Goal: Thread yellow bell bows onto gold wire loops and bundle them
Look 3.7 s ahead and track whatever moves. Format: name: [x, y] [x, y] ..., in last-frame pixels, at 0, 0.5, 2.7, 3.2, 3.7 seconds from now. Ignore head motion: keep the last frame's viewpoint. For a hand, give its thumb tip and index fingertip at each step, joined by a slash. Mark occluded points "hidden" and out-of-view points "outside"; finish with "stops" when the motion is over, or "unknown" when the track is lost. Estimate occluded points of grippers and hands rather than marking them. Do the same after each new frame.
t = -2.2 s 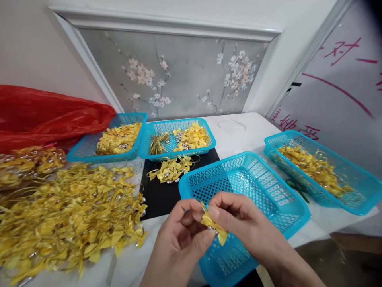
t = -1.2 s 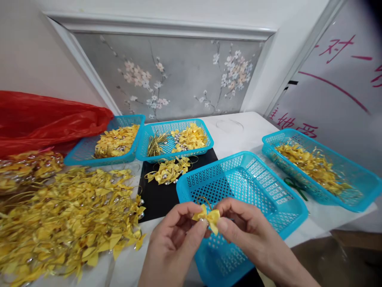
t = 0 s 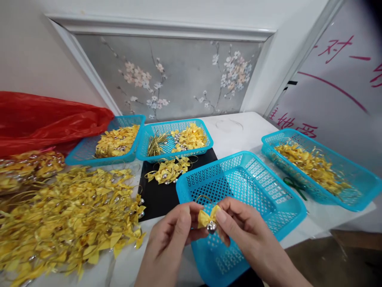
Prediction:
yellow bell bow with gold loop: [209, 219] [212, 220] [218, 244] [213, 244] [208, 245]
left hand: [192, 209]/[202, 212] [206, 218]/[208, 233] unknown
right hand: [214, 208]/[218, 229] [205, 229]/[210, 223] [222, 237]/[224, 250] [228, 234]/[227, 233] [214, 239]/[210, 251]

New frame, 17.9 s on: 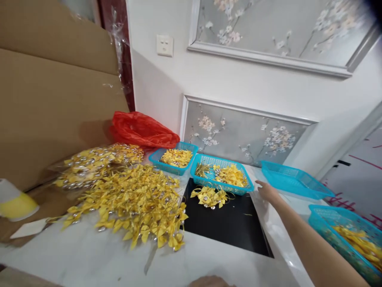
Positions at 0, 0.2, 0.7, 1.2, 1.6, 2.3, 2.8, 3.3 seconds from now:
yellow bell bow with gold loop: [175, 242] [175, 242] [175, 242] [198, 249] [198, 285] outside outside outside

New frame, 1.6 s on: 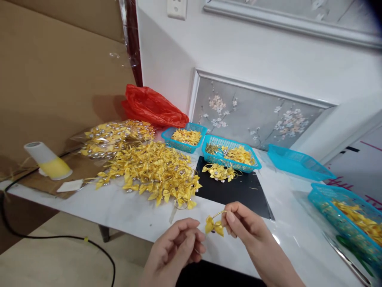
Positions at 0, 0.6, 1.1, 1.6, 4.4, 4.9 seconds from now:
yellow bell bow with gold loop: [214, 227] [209, 237] [211, 242] [204, 240] hidden hidden
left hand: [197, 231]/[200, 225] [210, 245]/[212, 239] [211, 253]/[208, 247] [202, 245]/[200, 241] unknown
right hand: [225, 209]/[225, 225] [228, 210]/[226, 222] [230, 207]/[232, 223] [229, 218]/[227, 234] [169, 234]/[152, 226] [189, 196]/[186, 199]

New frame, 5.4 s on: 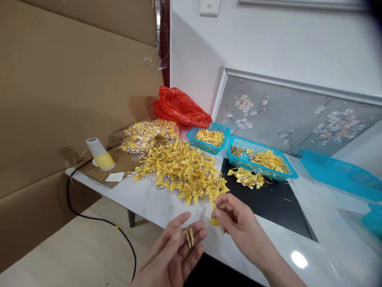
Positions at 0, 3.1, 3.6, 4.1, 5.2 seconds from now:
yellow bell bow with gold loop: [189, 241] hidden hidden [235, 233] [222, 228]
yellow bell bow with gold loop: [215, 218] [211, 225] [209, 235] [249, 216] [229, 215]
right hand: [215, 207]/[214, 210] [218, 224]/[211, 231] [217, 236]/[210, 242] [247, 216]/[249, 231] [236, 216]/[229, 221]

